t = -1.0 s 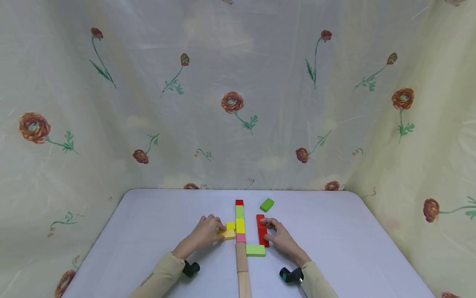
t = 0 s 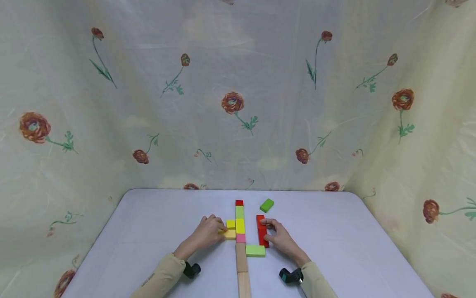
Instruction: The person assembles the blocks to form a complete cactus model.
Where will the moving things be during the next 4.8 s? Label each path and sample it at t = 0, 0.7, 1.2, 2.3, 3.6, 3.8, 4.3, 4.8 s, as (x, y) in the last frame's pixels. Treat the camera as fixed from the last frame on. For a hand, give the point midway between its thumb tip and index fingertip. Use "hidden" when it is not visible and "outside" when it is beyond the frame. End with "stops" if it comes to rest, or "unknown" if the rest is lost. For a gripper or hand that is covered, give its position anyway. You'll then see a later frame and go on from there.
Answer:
left hand: (232, 229) (233, 228) (233, 228) (254, 267) (253, 272) stops
right hand: (266, 224) (266, 223) (266, 224) (266, 224) (273, 211) (276, 205) (274, 202) (273, 202)

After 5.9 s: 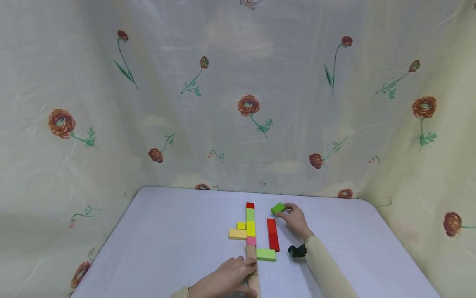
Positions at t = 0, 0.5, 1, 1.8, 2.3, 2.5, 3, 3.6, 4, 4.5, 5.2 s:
darker green rectangular block: (278, 209) (260, 205) (234, 214) (230, 220) stops
right hand: (283, 205) (265, 202) (240, 209) (237, 215) (236, 214) (236, 215) (236, 216) (236, 216) (240, 209) (268, 210) (276, 223)

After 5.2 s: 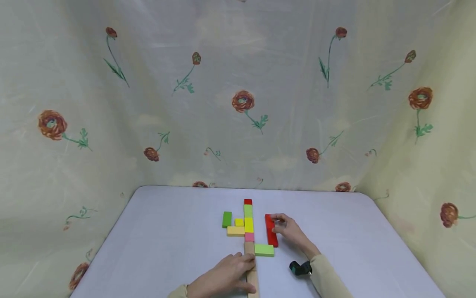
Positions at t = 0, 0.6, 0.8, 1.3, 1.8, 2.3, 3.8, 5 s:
small yellow cube: (239, 222) (239, 222) (239, 222) (239, 222) (241, 222) (240, 221) (229, 207) (228, 209)
left hand: (262, 271) (261, 272) (261, 267) (247, 217) (246, 218) (246, 215) (235, 202) (233, 204)

